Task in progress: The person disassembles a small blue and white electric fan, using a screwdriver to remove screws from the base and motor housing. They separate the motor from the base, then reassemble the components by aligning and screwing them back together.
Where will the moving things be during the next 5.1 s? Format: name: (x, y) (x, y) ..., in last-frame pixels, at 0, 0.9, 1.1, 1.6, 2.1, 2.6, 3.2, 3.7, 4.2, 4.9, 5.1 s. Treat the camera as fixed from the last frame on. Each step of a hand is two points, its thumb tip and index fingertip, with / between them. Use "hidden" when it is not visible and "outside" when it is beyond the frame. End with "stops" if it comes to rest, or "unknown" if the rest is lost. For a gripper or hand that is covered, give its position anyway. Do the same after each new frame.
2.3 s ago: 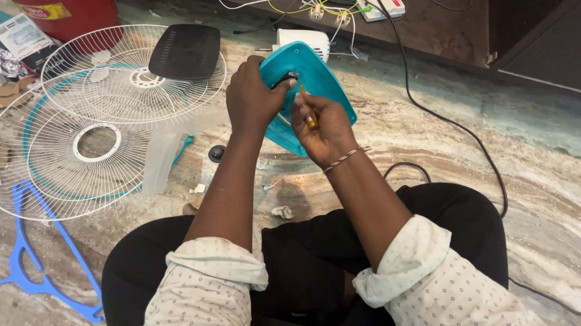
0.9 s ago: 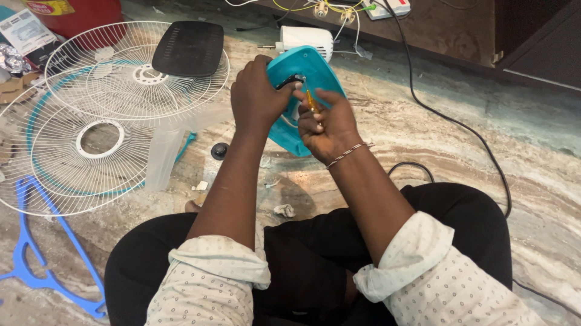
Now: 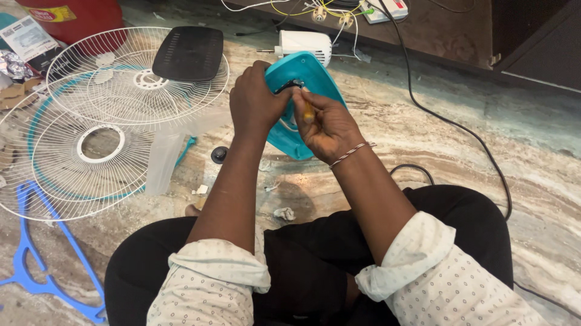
teal fan base with stand and white motor: (304, 102) (303, 103) (302, 103) (302, 104) (299, 111) (298, 116) (298, 113) (295, 113) (294, 113) (292, 115) (287, 115)
yellow-handled screwdriver: (308, 109) (305, 119) (308, 111) (312, 117) (344, 87) (332, 104) stops
black switch block with white buttons: (290, 85) (287, 86) (286, 86) (286, 89) (284, 96) (290, 104) hidden hidden hidden (285, 105) (282, 107)
left hand: (295, 90)/(270, 73) (295, 90)/(270, 73) (294, 89)/(269, 72) (294, 93)/(271, 74) (296, 100)/(273, 76) (298, 114)/(287, 86) (303, 104)/(293, 101) (303, 96)/(291, 100) (304, 100)/(294, 99) (278, 124)/(270, 122) (252, 149)/(243, 144)
right hand: (308, 91)/(304, 94) (303, 94)/(291, 93) (304, 88)/(301, 91) (306, 90)/(301, 90) (324, 95)/(338, 74) (319, 103)/(324, 95) stops

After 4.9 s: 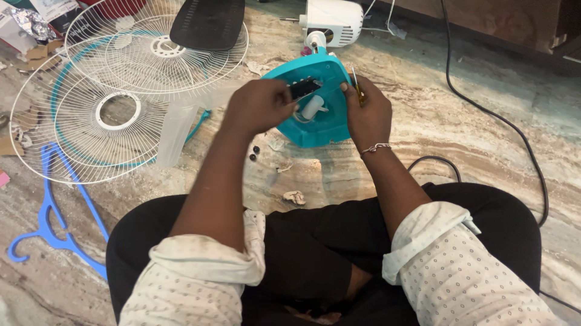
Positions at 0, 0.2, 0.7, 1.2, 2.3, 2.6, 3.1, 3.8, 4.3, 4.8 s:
teal fan base with stand and white motor: (310, 100) (305, 99) (307, 98) (306, 97) (310, 60) (305, 58) (307, 53) stops
yellow-handled screwdriver: (359, 89) (360, 90) (363, 89) (363, 89) (382, 35) (402, 34) (330, 81) (334, 86) (336, 91) (340, 90)
black switch block with white buttons: (303, 89) (300, 90) (303, 89) (302, 89) (302, 37) (298, 29) stops
left hand: (295, 109)/(286, 106) (266, 133)/(258, 127) (258, 130)/(262, 129) (257, 128)/(260, 125) (312, 74)/(278, 68) (312, 67)/(281, 60) (310, 64)/(278, 65) stops
right hand: (343, 85)/(350, 75) (344, 85)/(350, 76) (347, 84)/(354, 76) (346, 85)/(352, 76) (357, 27)/(360, 52) (396, 33)/(394, 11) (331, 88)/(328, 66) (335, 90)/(333, 66) (337, 88)/(331, 70) (342, 84)/(336, 68)

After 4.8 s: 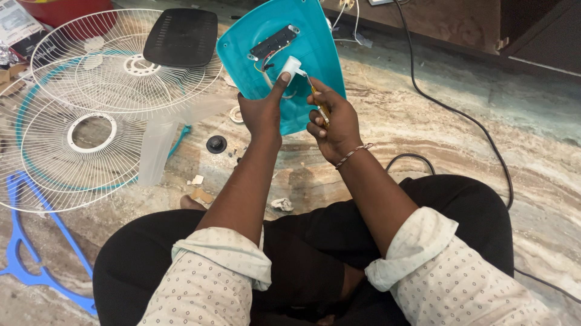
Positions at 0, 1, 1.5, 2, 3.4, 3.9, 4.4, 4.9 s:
yellow-handled screwdriver: (317, 100) (307, 98) (305, 94) (309, 90) (305, 89) (306, 88) (303, 96) (302, 96)
right hand: (319, 95)/(311, 79) (308, 83)/(302, 81) (303, 97)/(305, 83) (314, 81)/(305, 79) (310, 84)/(295, 80) (304, 73)/(304, 77) (307, 78)/(300, 78) (309, 79)/(300, 78)

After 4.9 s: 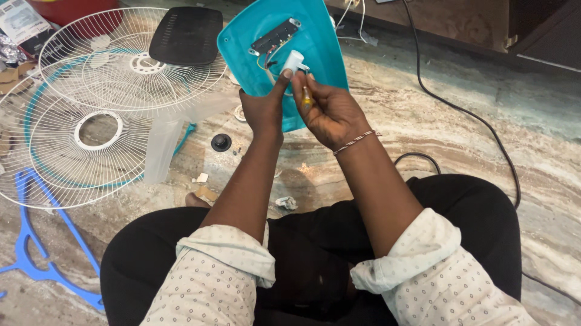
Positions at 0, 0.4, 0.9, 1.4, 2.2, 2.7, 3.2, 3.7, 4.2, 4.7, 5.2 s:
teal fan base with stand and white motor: (283, 61) (282, 62) (282, 61) (285, 62) (284, 60) (283, 63) (284, 66) (288, 66) (291, 66) (290, 68) (294, 76)
yellow-handled screwdriver: (307, 94) (320, 94) (310, 103) (292, 93) (331, 81) (327, 70) (325, 69) (325, 70) (324, 78) (320, 97) (275, 163)
black switch block with white buttons: (274, 37) (273, 38) (275, 38) (276, 38) (275, 36) (275, 37) (278, 40) (281, 41) (282, 39) (280, 39) (284, 50)
left hand: (290, 72)/(261, 76) (290, 72)/(257, 74) (290, 73)/(257, 75) (289, 75)/(269, 69) (291, 72)/(259, 77) (291, 71)/(259, 77) (292, 74)/(263, 75) (289, 80)/(280, 80) (288, 80)/(280, 81) (284, 81)/(280, 79) (279, 88)/(280, 85)
right hand: (314, 77)/(304, 76) (323, 74)/(305, 76) (304, 77)/(299, 73) (305, 76)/(294, 75) (308, 68)/(314, 86) (305, 64)/(310, 79) (307, 73)/(313, 71) (312, 77)/(316, 70) (314, 82)/(316, 74) (307, 94)/(311, 90) (268, 169)/(273, 165)

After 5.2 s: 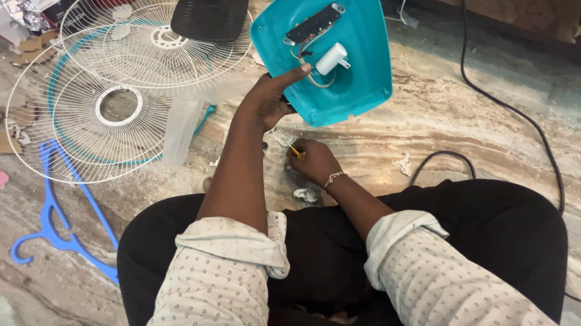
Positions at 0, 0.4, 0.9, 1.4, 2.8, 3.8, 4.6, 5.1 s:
teal fan base with stand and white motor: (322, 56) (327, 60) (325, 62) (320, 60) (335, 74) (352, 77) (349, 69) (348, 65)
yellow-handled screwdriver: (295, 151) (298, 139) (299, 146) hidden (330, 156) stops
black switch block with white buttons: (313, 24) (317, 33) (314, 35) (310, 36) (328, 66) (352, 77) (341, 81) (343, 83)
left hand: (305, 70)/(305, 66) (309, 75)/(310, 74) (308, 77)/(305, 76) (304, 79)/(303, 74) (318, 112)/(315, 98) (326, 105)/(324, 94) (313, 77)/(321, 85) (321, 88)/(318, 85)
right hand: (288, 158)/(292, 152) (289, 143)/(291, 146) (288, 133)/(287, 135) (311, 154)/(300, 143) (316, 95)/(365, 49) (344, 73)/(367, 62) (342, 88)/(353, 65) (343, 89)/(351, 67)

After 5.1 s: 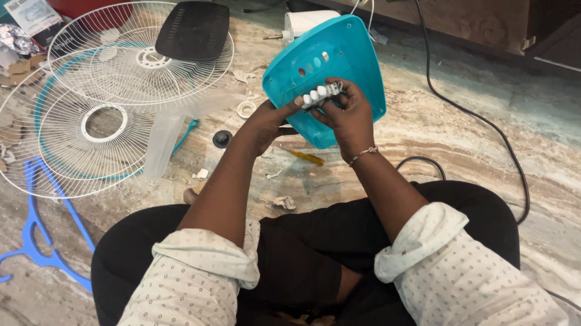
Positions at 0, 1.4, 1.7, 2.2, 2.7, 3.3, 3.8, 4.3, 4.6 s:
teal fan base with stand and white motor: (325, 80) (343, 78) (353, 75) (376, 73) (398, 75) (398, 76) (408, 79) (423, 73) (420, 67)
black switch block with white buttons: (320, 95) (332, 87) (332, 92) (352, 86) hidden hidden (421, 133) stops
left hand: (301, 99)/(300, 98) (313, 97)/(316, 101) (320, 102)/(325, 96) (345, 136)/(348, 114) (341, 125)/(346, 109) (335, 132)/(340, 119) (326, 126)/(338, 114) (313, 69)/(315, 54) (302, 59)/(296, 34)
right hand: (320, 100)/(327, 81) (312, 95)/(352, 65) (293, 105)/(341, 60) (325, 98)/(363, 61) (390, 95)/(415, 77) (393, 90)/(437, 72) (352, 90)/(365, 53) (364, 71)/(387, 40) (362, 70)/(387, 39)

